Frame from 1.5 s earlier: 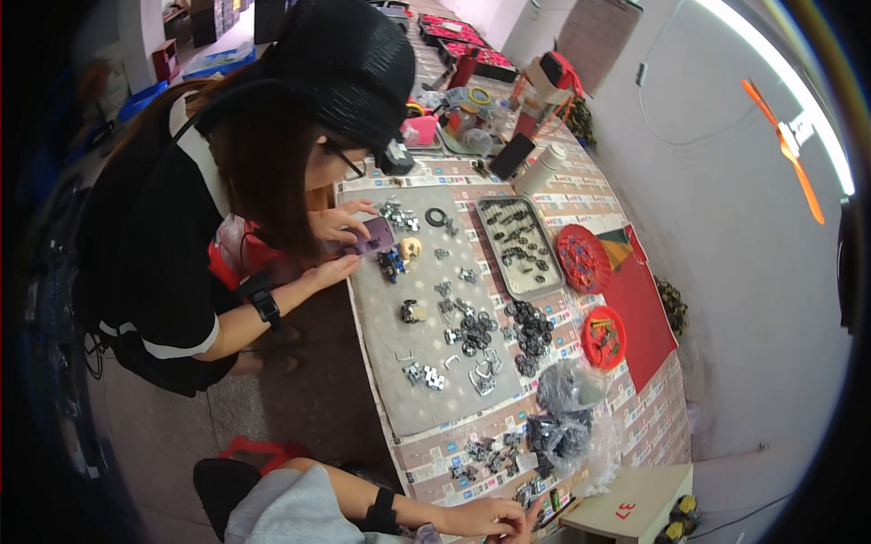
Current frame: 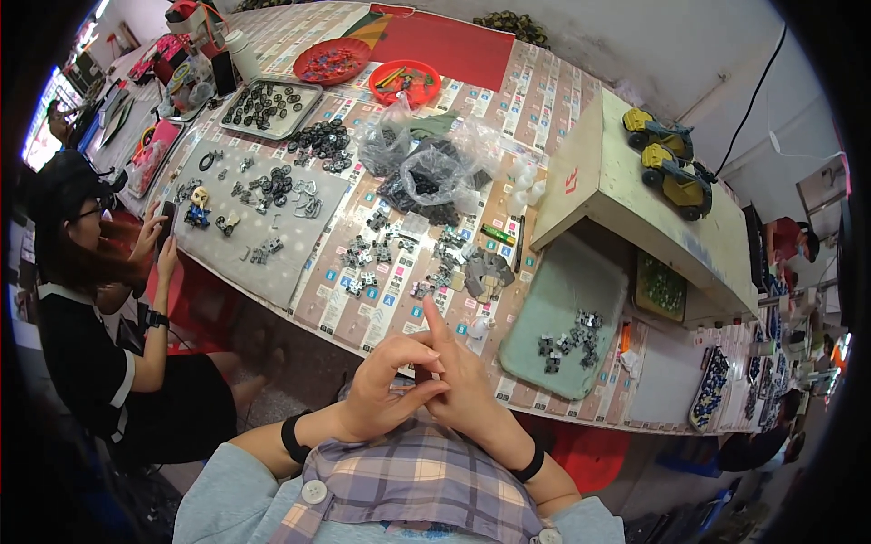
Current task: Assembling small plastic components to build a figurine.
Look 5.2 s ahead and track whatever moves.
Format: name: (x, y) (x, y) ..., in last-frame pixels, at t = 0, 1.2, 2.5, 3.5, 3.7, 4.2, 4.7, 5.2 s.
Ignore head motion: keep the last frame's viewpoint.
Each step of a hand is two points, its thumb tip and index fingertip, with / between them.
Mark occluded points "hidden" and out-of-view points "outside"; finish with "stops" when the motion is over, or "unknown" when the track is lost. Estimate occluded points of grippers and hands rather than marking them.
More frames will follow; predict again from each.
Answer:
left hand: (443, 386)/(433, 355) (448, 392)/(440, 366) (445, 393)/(436, 367) (430, 387)/(426, 360) (427, 386)/(421, 359) (428, 384)/(428, 359) (430, 391)/(432, 367) (449, 413)/(456, 359)
right hand: (419, 376)/(431, 299) (424, 367)/(460, 299) (426, 367)/(459, 303) (413, 371)/(438, 316) (412, 370)/(435, 313) (414, 373)/(432, 317) (414, 374)/(436, 311) (420, 370)/(447, 305)

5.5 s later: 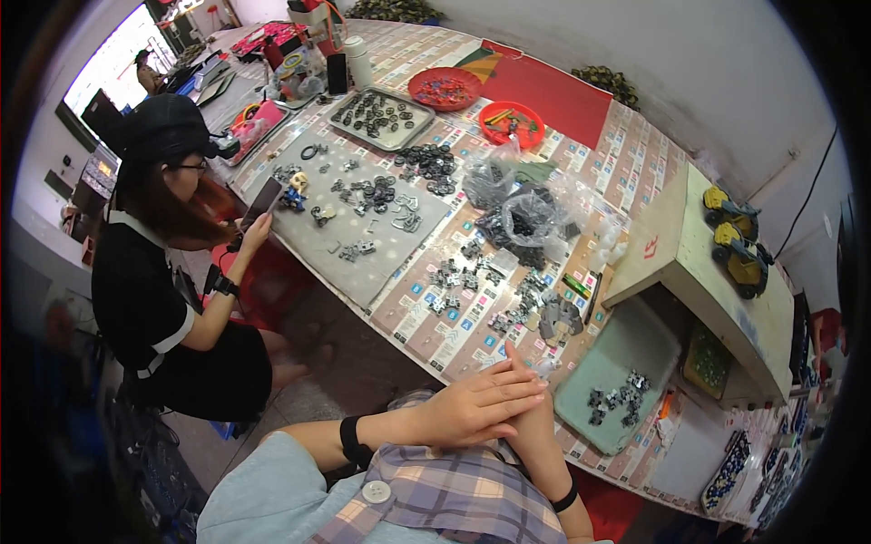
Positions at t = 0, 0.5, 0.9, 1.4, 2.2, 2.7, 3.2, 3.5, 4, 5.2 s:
left hand: (516, 433)/(541, 393) (512, 414)/(531, 389) (502, 417)/(521, 402) (494, 423)/(518, 418) (493, 416)/(513, 408) (500, 417)/(521, 409) (501, 426)/(525, 417) (499, 426)/(518, 420) (509, 424)/(527, 413) (373, 319)/(378, 312)
right hand: (489, 393)/(510, 347) (485, 401)/(486, 381) (479, 416)/(475, 396) (476, 435)/(467, 414) (484, 426)/(474, 408) (483, 432)/(474, 413) (483, 435)/(473, 415) (481, 437)/(471, 411) (488, 432)/(481, 410) (482, 184)/(525, 146)

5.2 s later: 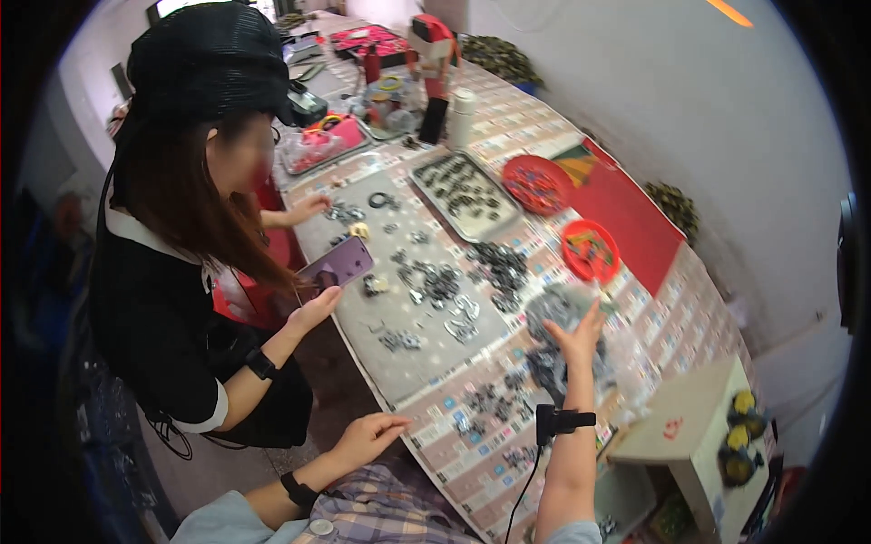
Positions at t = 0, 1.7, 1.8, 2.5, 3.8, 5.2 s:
clear plastic bag of small gray parts: (558, 313) (406, 519) (400, 524) outside hidden hidden
left hand: (399, 430)/(405, 422) (397, 437)/(448, 432) (397, 443)/(441, 440) (321, 486)/(352, 478) outside unknown
right hand: (546, 322)/(599, 296) (418, 461)/(424, 462) (407, 471)/(416, 470) (331, 524)/(339, 523) outside unknown

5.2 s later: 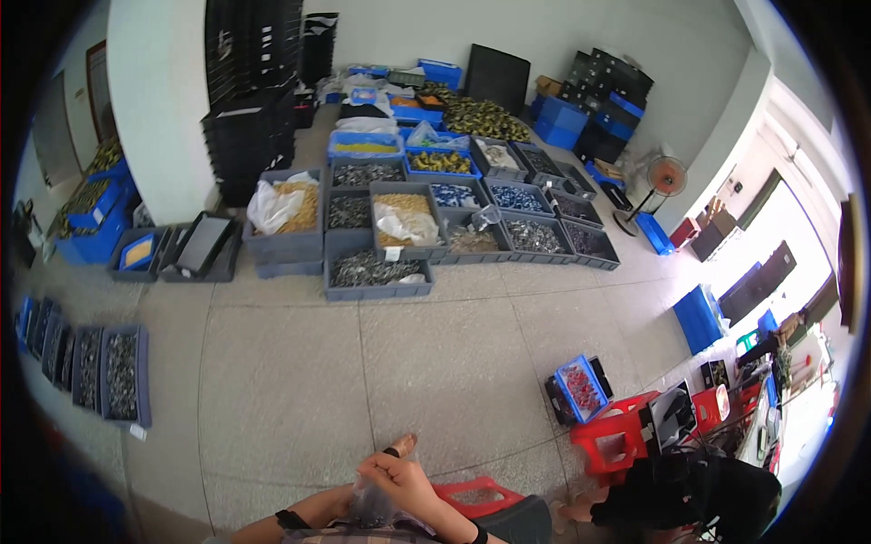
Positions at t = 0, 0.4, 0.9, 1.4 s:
clear plastic bag of small gray parts: (372, 500) (443, 356) (487, 225) (551, 202)
left hand: (390, 493)/(394, 496) (442, 327)/(446, 345) (492, 217)/(494, 235) (545, 209)/(552, 212)
right hand: (363, 470)/(362, 470) (443, 320)/(440, 325) (496, 209)/(494, 212) (555, 190)/(554, 192)

